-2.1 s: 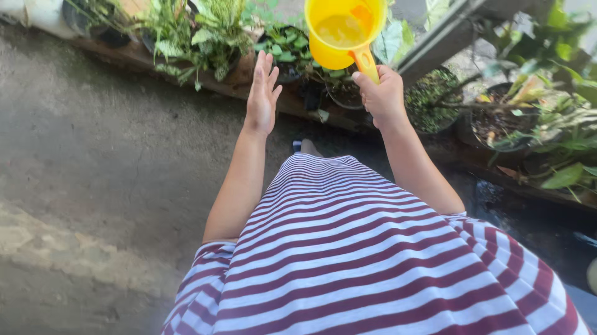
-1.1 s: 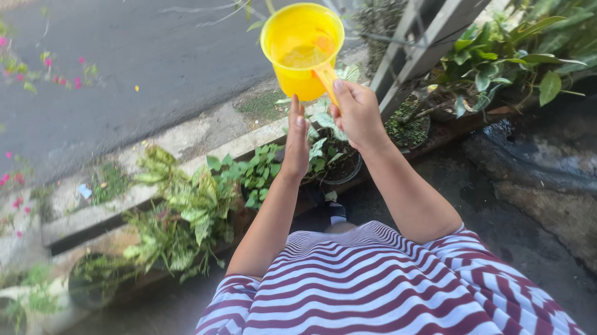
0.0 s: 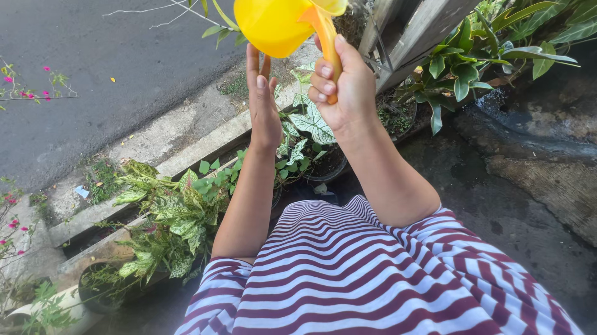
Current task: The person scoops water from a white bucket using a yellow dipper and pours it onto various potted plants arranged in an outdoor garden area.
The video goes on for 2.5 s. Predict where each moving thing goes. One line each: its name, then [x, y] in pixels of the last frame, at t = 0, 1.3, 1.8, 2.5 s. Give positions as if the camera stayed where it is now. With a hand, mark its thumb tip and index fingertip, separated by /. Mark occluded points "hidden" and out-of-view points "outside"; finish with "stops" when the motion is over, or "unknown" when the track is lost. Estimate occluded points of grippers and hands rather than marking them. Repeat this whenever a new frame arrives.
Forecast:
yellow plastic dipper: [283, 22] [180, 211] [146, 320] [84, 304]
left hand: [262, 80]/[248, 44] [160, 257]/[148, 230] outside outside/[37, 331]
right hand: [342, 37]/[320, 40] [203, 211]/[202, 202] [137, 316]/[152, 319] [77, 308]/[83, 304]

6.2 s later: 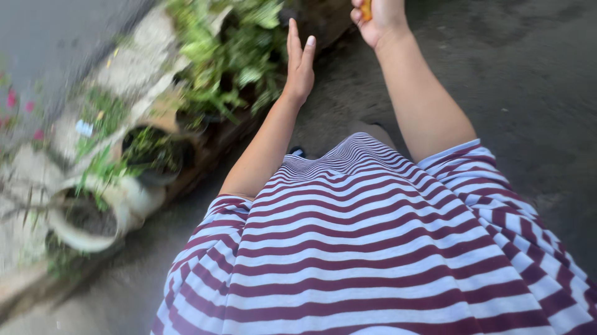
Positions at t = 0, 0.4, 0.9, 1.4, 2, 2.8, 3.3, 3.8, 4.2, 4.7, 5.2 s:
yellow plastic dipper: [367, 9] outside outside outside hidden hidden hidden outside outside outside hidden
left hand: [310, 39]/[292, 19] outside outside outside unknown

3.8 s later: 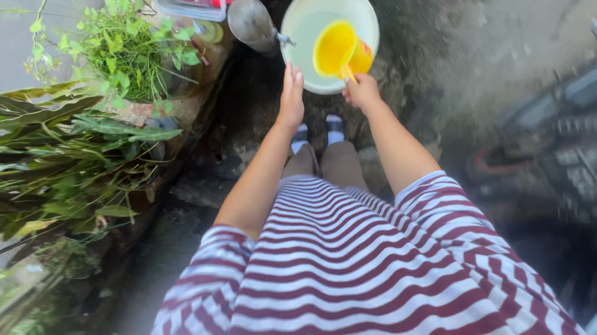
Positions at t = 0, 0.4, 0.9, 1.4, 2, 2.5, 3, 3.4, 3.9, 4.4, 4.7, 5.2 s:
yellow plastic dipper: [340, 50] [341, 33] [319, 35] [330, 3] [108, 193] outside outside outside outside outside outside outside
left hand: [298, 74]/[289, 61] [282, 58]/[279, 50] [279, 61]/[274, 53] [255, 69]/[246, 51] [122, 314]/[111, 280] outside outside outside outside outside outside outside
right hand: [347, 79]/[346, 83] [337, 60]/[340, 59] [330, 50]/[334, 56] [351, 50]/[351, 61] [192, 190]/[209, 195] outside outside outside outside outside outside outside

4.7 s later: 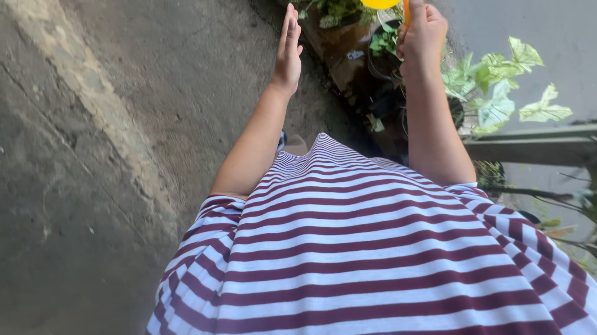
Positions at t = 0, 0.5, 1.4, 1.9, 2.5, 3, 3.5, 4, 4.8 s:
yellow plastic dipper: [384, 4] outside outside outside outside outside outside outside hidden
left hand: [289, 26]/[289, 4] outside outside outside outside outside outside outside outside
right hand: outside/[407, 16] outside outside outside outside outside outside outside outside

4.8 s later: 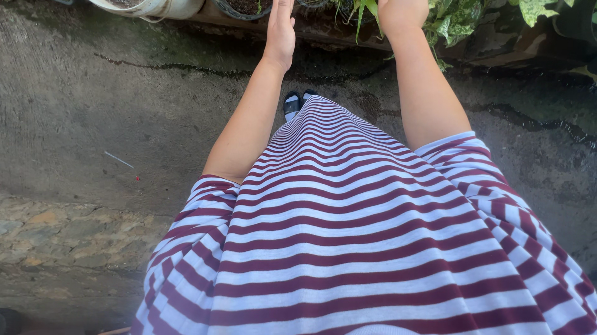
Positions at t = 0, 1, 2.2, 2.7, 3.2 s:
left hand: [282, 1]/outside outside outside outside outside
right hand: outside/[394, 5] outside unknown

